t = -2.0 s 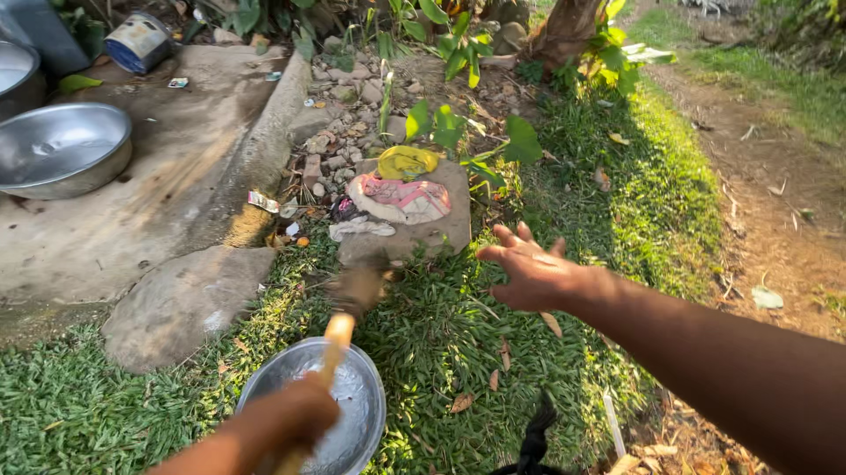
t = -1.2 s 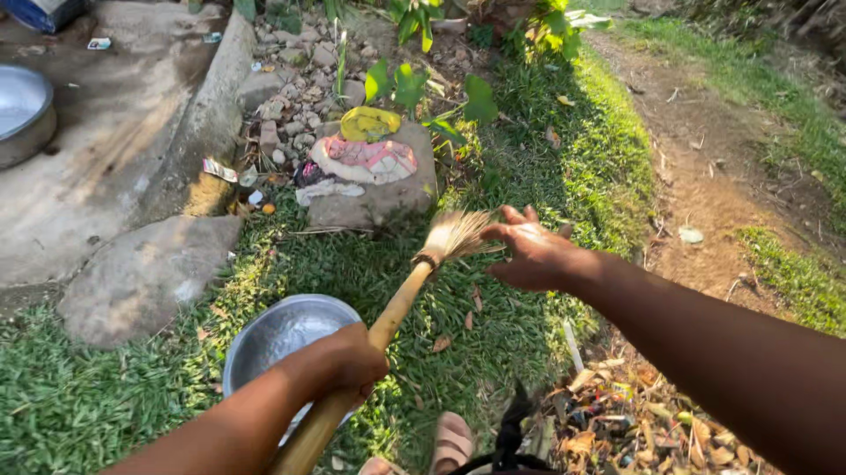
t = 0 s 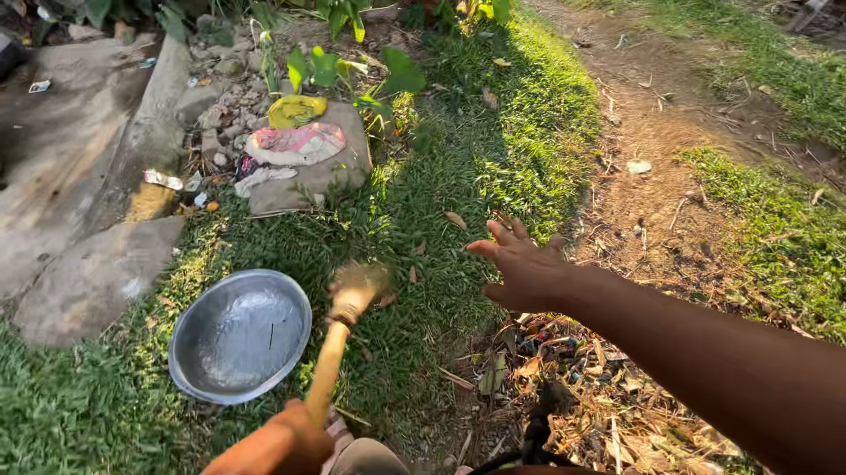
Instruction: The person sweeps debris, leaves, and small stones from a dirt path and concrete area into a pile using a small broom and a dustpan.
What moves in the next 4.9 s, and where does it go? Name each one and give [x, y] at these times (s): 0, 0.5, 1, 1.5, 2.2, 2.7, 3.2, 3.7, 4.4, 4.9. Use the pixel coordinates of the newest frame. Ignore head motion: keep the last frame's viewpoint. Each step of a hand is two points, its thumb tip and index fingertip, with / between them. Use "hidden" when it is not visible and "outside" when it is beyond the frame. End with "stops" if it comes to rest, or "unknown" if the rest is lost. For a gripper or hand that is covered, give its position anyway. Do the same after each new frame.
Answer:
small straw broom with wooden handle: [333, 350] [339, 330] [367, 322] [402, 338] [404, 387] [378, 396] [211, 294] [282, 225] [295, 188] [295, 175]
left hand: [306, 430]/[292, 413] [329, 396]/[322, 399] [333, 389]/[326, 385] [375, 405]/[368, 396] [365, 410]/[353, 405] [370, 413]/[356, 412] [209, 354]/[195, 366] [254, 284]/[250, 286] [248, 242]/[245, 242] [260, 225]/[257, 224]
right hand: [485, 295]/[470, 253] [516, 300]/[500, 254] [507, 290]/[497, 239] [490, 294]/[477, 244] [495, 301]/[481, 254] [494, 314]/[477, 266] [440, 252]/[421, 208] [358, 156]/[347, 124] [342, 112]/[337, 87] [350, 104]/[347, 79]

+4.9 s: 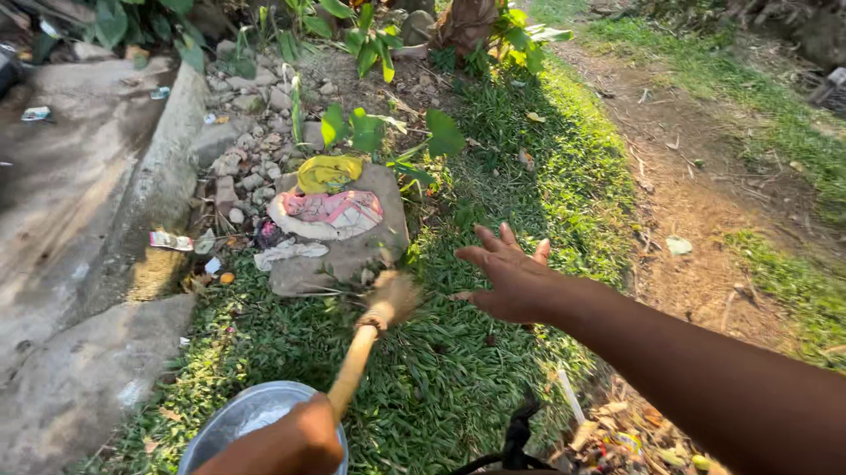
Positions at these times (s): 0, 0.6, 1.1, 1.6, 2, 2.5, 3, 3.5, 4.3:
small straw broom with wooden handle: [360, 350] [215, 367] [340, 366] [402, 345] [377, 345] [393, 336] [458, 353] [417, 333] [505, 398]
left hand: [319, 447]/[308, 431] outside/[217, 466] outside/[271, 461] [331, 457]/[328, 428] [317, 445]/[312, 419] [375, 414]/[370, 393] [369, 442]/[367, 416] [362, 404]/[359, 384] [421, 416]/[420, 397]
right hand: [470, 302]/[456, 254] [417, 300]/[398, 255] [451, 289]/[433, 241] [470, 285]/[456, 240] [506, 297]/[495, 253] [534, 295]/[527, 247] [522, 292]/[515, 244] [558, 322]/[559, 273] [585, 336]/[589, 284]

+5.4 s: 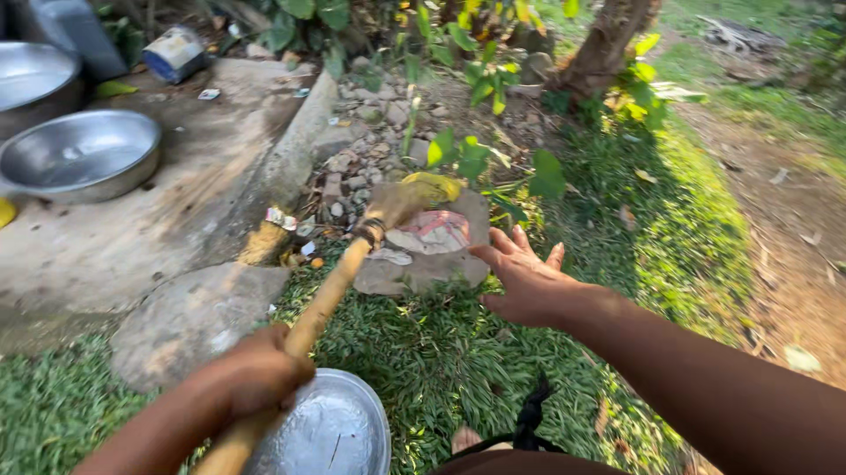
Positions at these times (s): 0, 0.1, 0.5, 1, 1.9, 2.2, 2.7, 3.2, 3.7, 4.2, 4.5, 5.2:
small straw broom with wooden handle: [330, 293] [283, 298] [280, 273] [329, 186] [307, 171] [286, 155] [281, 149] [264, 127] [274, 133] [303, 135] [308, 120] [305, 123]
left hand: [314, 371]/[305, 363] [281, 356]/[272, 351] [292, 307]/[288, 316] [331, 219]/[322, 221] [309, 189]/[305, 193] [273, 192]/[269, 191] [260, 179]/[256, 188] [251, 152]/[249, 156] [259, 155]/[256, 160] [290, 147]/[290, 153] [288, 137]/[287, 137] [287, 142]/[291, 144]
right hand: [487, 304]/[473, 251] [471, 287]/[458, 232] [450, 214]/[429, 181] [446, 144]/[430, 122] [387, 129]/[372, 108] [371, 113]/[364, 93] [345, 107]/[341, 90] [334, 106]/[324, 88] [355, 91]/[349, 73] [385, 88]/[380, 70] stops

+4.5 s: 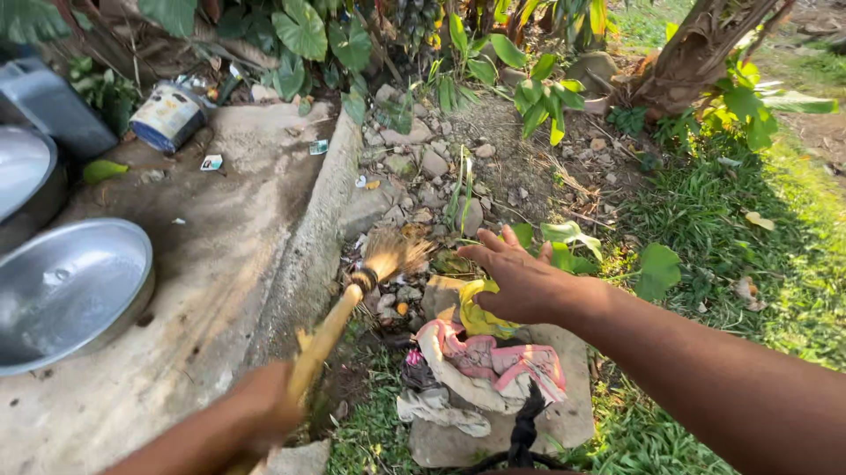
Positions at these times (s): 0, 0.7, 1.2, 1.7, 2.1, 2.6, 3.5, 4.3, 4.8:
small straw broom with wooden handle: [328, 332] [324, 351] [334, 296] [332, 296] [323, 340] [322, 352] [251, 247] [315, 195] [250, 284]
left hand: [294, 394]/[294, 376] [293, 426]/[301, 400] [307, 358]/[313, 327] [314, 357]/[314, 341] [322, 384]/[308, 379] [301, 425]/[296, 414] [221, 286]/[232, 273] [282, 232]/[291, 222] [240, 293]/[249, 271]
right hand: [479, 304]/[462, 250] [484, 297]/[461, 250] [482, 295]/[462, 245] [487, 296]/[464, 244] [496, 294]/[470, 241] [484, 283]/[459, 234] [425, 204]/[415, 161] [422, 206]/[421, 167] [424, 224]/[418, 181]

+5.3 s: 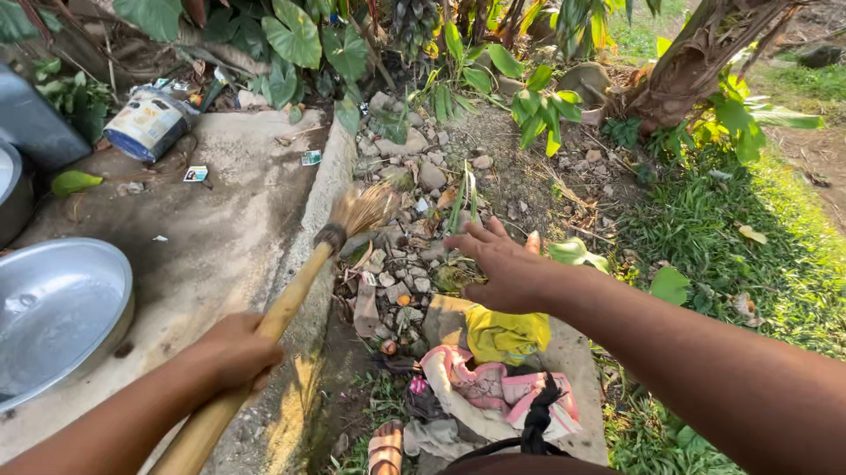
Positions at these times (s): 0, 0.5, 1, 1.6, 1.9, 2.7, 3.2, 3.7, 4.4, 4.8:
small straw broom with wooden handle: [288, 301] [332, 343] [369, 323] [337, 335] [315, 303] [309, 304] [363, 324] [309, 282] [286, 239] [324, 259]
left hand: [276, 365]/[275, 348] [317, 417]/[324, 401] [355, 363]/[348, 360] [306, 381]/[304, 375] [279, 382]/[285, 360] [297, 358]/[299, 341] [348, 365]/[343, 363] [302, 322]/[294, 322] [276, 272]/[274, 271] [306, 290]/[303, 293]
right hand: [463, 297]/[443, 241] [507, 327]/[482, 269] [519, 316]/[497, 261] [485, 291]/[472, 241] [472, 283]/[457, 234] [504, 313]/[487, 257] [524, 328]/[509, 269] [520, 318]/[506, 261] [493, 290]/[485, 239] [468, 266]/[463, 221]

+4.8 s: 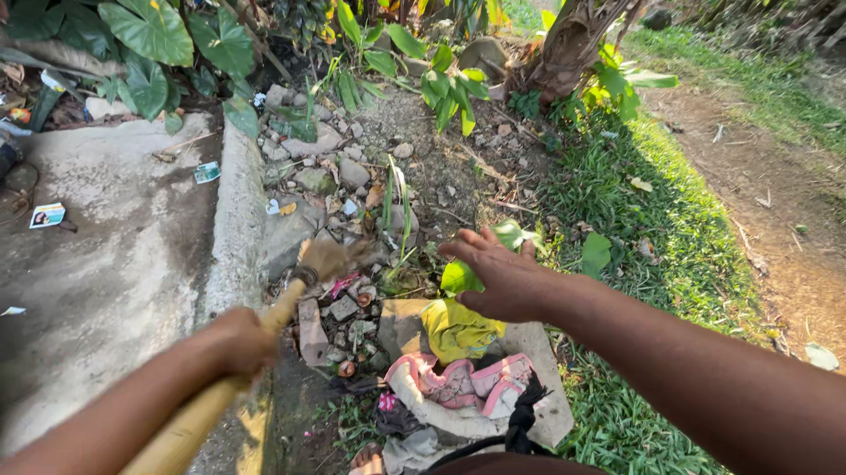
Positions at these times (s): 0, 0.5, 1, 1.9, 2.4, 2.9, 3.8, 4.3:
small straw broom with wooden handle: [278, 317] [283, 318] [333, 318] [419, 361] [411, 375] [281, 358] [356, 381] [386, 372]
left hand: [263, 361]/[258, 362] [286, 341]/[277, 336] [335, 361]/[325, 346] [421, 399]/[409, 392] [407, 431]/[403, 414] [283, 418]/[273, 428] [357, 452]/[343, 445] [374, 437]/[366, 426]
right hand: [460, 306]/[441, 253] [445, 305]/[425, 254] [488, 313]/[471, 258] [562, 352]/[533, 290] [576, 358]/[543, 296] [567, 353]/[534, 293] [595, 344]/[563, 284] [601, 327]/[570, 269]

